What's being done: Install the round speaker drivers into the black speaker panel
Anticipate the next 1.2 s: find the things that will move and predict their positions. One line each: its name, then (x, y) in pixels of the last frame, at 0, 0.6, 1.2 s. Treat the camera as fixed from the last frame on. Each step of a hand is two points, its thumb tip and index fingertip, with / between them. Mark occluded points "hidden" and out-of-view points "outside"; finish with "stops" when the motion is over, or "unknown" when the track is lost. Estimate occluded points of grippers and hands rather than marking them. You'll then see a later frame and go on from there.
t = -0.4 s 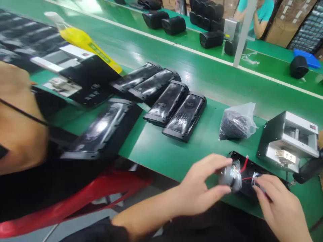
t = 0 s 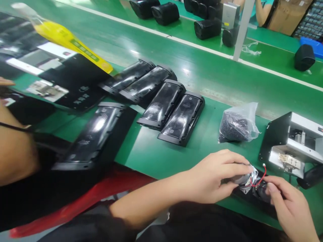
round silver speaker driver: (264, 191) (269, 190) (268, 185)
left hand: (235, 181)/(253, 173) (241, 188)/(245, 179) (234, 188)/(244, 174)
right hand: (267, 184)/(261, 182) (264, 202)/(261, 203) (264, 199)/(258, 201)

